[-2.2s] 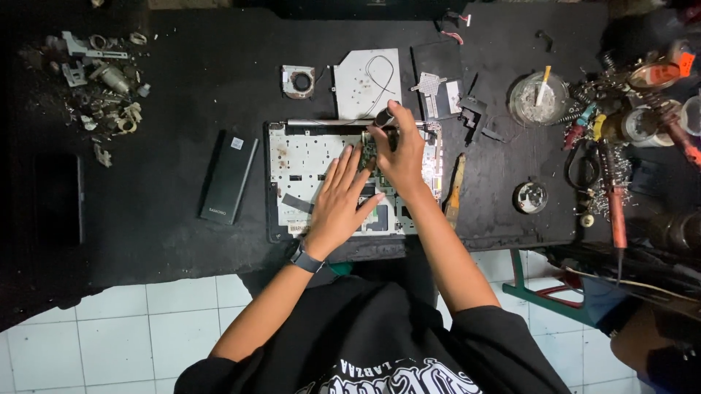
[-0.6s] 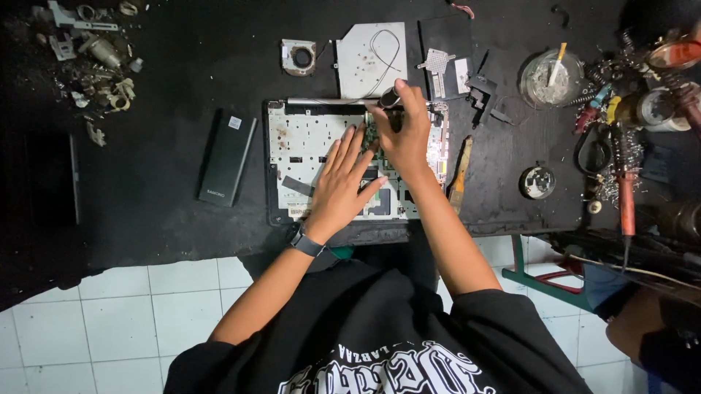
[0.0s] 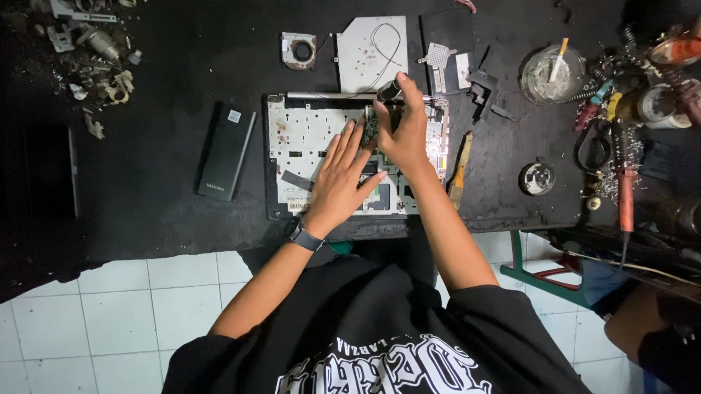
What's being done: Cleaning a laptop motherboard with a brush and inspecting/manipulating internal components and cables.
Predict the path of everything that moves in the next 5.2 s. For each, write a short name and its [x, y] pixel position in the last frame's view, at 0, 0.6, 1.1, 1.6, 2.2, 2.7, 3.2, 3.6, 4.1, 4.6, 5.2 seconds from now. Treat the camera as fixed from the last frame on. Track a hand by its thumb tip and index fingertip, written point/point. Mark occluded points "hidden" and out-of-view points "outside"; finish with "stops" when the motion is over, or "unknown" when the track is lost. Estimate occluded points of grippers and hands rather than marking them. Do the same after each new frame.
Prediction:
black and white screwdriver: [388, 93] [393, 91] [391, 86] [388, 84] [390, 91] [392, 89] [392, 90] [405, 89] [478, 161] [463, 185] [464, 281]
left hand: [387, 172]/[375, 143] [387, 173]/[373, 148] [387, 173]/[374, 148] [386, 172]/[373, 148] [386, 174]/[377, 140] [387, 172]/[374, 147] [386, 172]/[376, 143] [387, 173]/[377, 141] [393, 169]/[393, 154] [410, 192]/[411, 193] [368, 73]/[362, 69]
right hand: [379, 105]/[401, 74] [377, 101]/[410, 66] [379, 97]/[405, 59] [374, 99]/[402, 60] [379, 102]/[400, 67] [378, 103]/[406, 68] [377, 101]/[413, 64] [390, 99]/[436, 67] [445, 167]/[519, 153] [439, 199]/[508, 186] [457, 278]/[449, 247]

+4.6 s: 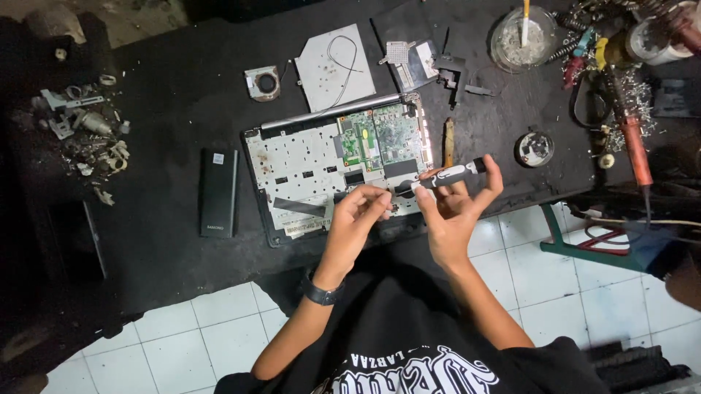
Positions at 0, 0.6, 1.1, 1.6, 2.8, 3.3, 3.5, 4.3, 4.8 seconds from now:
black and white screwdriver: [444, 176] [472, 273] [443, 270] stops
green laptop motherboard: [380, 138] [380, 138] [380, 138] [380, 138] [378, 137] [384, 131] [389, 118] [384, 87] [383, 86]
left hand: [387, 196]/[390, 196] [321, 91]/[314, 89] [314, 73]/[316, 70] [313, 72]/[316, 68] [355, 160]/[345, 131] [360, 149]/[348, 126] [359, 125]/[352, 121] [354, 110]/[351, 111] [361, 114]/[354, 92]
right hand: [423, 195]/[490, 168] [465, 271]/[453, 240] [435, 261]/[432, 239] stops

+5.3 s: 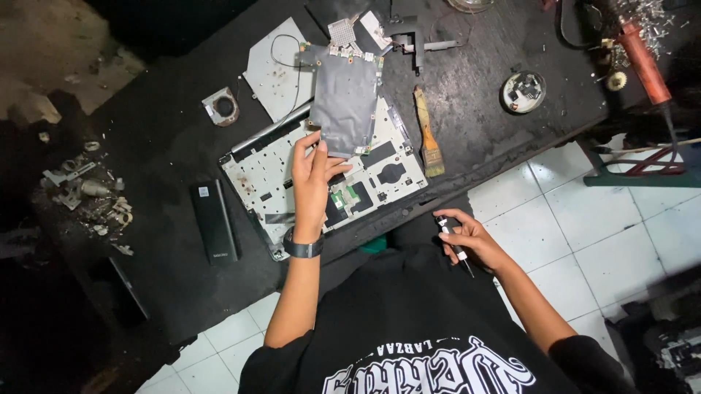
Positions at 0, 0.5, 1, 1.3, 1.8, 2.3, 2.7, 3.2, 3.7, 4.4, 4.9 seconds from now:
black and white screwdriver: [452, 242] [457, 249] [450, 103] [422, 115] stops
wooden-handled brush: [427, 134] [427, 134] [427, 134] [427, 134] [417, 130] [400, 94] [358, 69] [314, 51] [375, 27] [386, 84] [358, 152]
left hand: [320, 146]/[321, 136] [321, 145]/[320, 134] [321, 141]/[315, 129] [327, 143]/[314, 127] [326, 140]/[312, 125] [326, 141]/[311, 125] [327, 145]/[314, 123] [328, 146]/[314, 124] [328, 147]/[316, 126] [325, 142]/[313, 125] [326, 138]/[310, 119]
right hand: [441, 237]/[434, 214] [446, 245]/[434, 225] [442, 118]/[455, 79] [416, 132]/[445, 124] [418, 141]/[433, 137] [395, 108]/[392, 100] [357, 69]/[357, 72] [308, 68]/[308, 41] [362, 48]/[369, 32] [377, 98]/[378, 93] [356, 165]/[356, 160]

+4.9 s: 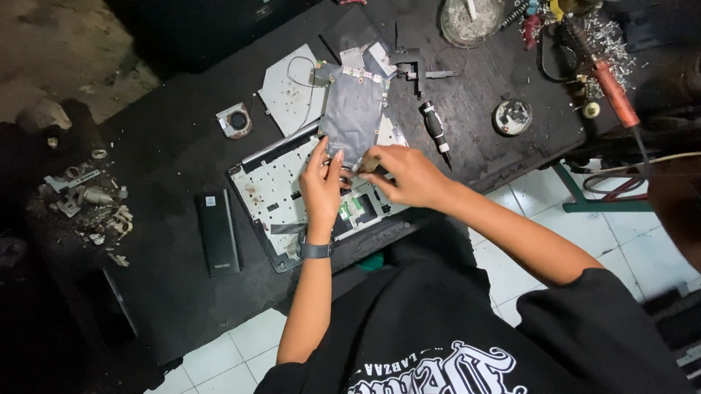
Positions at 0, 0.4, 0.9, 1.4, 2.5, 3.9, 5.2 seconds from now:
wooden-handled brush: [369, 163] [327, 103] [332, 37] [385, 31] [392, 157] [348, 44] [414, 267]
green laptop motherboard: [353, 114] [353, 111] [354, 115] [351, 116] [350, 115] [351, 120] [358, 147]
left hand: [340, 149]/[324, 133] [339, 154]/[325, 141] [341, 157]/[327, 138] [341, 158]/[325, 139] [342, 154]/[325, 138] [342, 156]/[327, 139] [320, 176]/[335, 164]
right hand: [367, 176]/[367, 170] [314, 127]/[330, 115] [319, 57]/[329, 52] [372, 51]/[390, 33] [368, 163]/[377, 166] [323, 55]/[337, 51] [400, 274]/[401, 270]

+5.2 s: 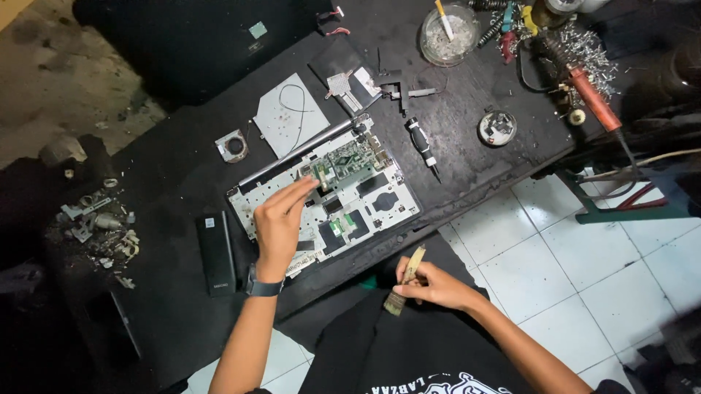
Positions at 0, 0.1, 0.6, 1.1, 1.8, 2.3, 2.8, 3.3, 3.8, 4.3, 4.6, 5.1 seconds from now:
wooden-handled brush: [405, 280] [403, 281] [392, 252] [362, 159] [342, 174] [307, 175] [313, 151] [320, 156] [330, 148] [324, 149] stops
green laptop motherboard: [347, 164] [342, 167] [337, 175] stops
left hand: [307, 192]/[319, 181] [305, 197]/[319, 187] [305, 210]/[309, 196] [326, 204]/[294, 179] [326, 204]/[296, 178] [326, 205]/[295, 180] [325, 203]/[296, 181] [325, 203]/[296, 181] [329, 201]/[298, 176] [329, 201]/[295, 180] stops
right hand: [395, 289]/[396, 284] [396, 290]/[396, 287] [382, 254]/[379, 254] [351, 161]/[359, 162] [333, 178]/[343, 186] [301, 181]/[310, 178] [307, 152]/[310, 160] [316, 158]/[317, 163] [326, 148]/[325, 153] [317, 149]/[316, 153] [311, 158]/[311, 159] [314, 153]/[314, 153]

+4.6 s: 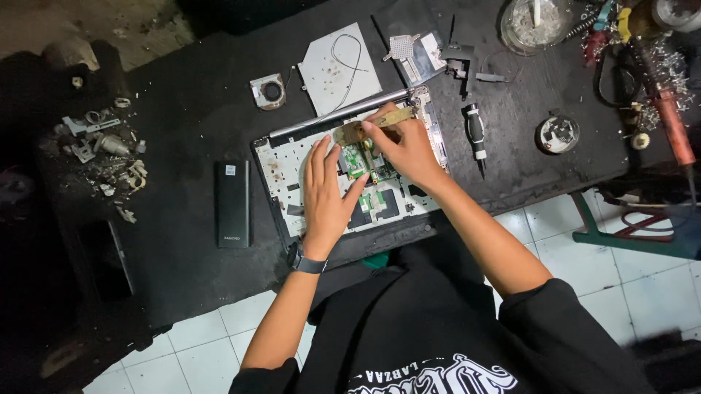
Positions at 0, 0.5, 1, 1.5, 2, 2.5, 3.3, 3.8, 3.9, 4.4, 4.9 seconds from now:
wooden-handled brush: [375, 124] [377, 121] [383, 113] [387, 114] [392, 110] [380, 120] [373, 137] [375, 134] [378, 126] [381, 130] [398, 124]
left hand: [368, 174]/[340, 148] [368, 173]/[340, 147] [367, 174]/[348, 140] [331, 146]/[341, 143] [328, 132]/[347, 143] [335, 160]/[339, 145] [344, 173]/[338, 154] stops
right hand: [364, 125]/[363, 125] [368, 119]/[366, 120] [377, 112]/[373, 116] [381, 111]/[376, 112] [387, 108]/[382, 109] [372, 120]/[372, 121] [363, 137]/[362, 139] [365, 134]/[364, 139] [369, 124]/[365, 131] [373, 132]/[380, 132] [384, 137]/[396, 137]

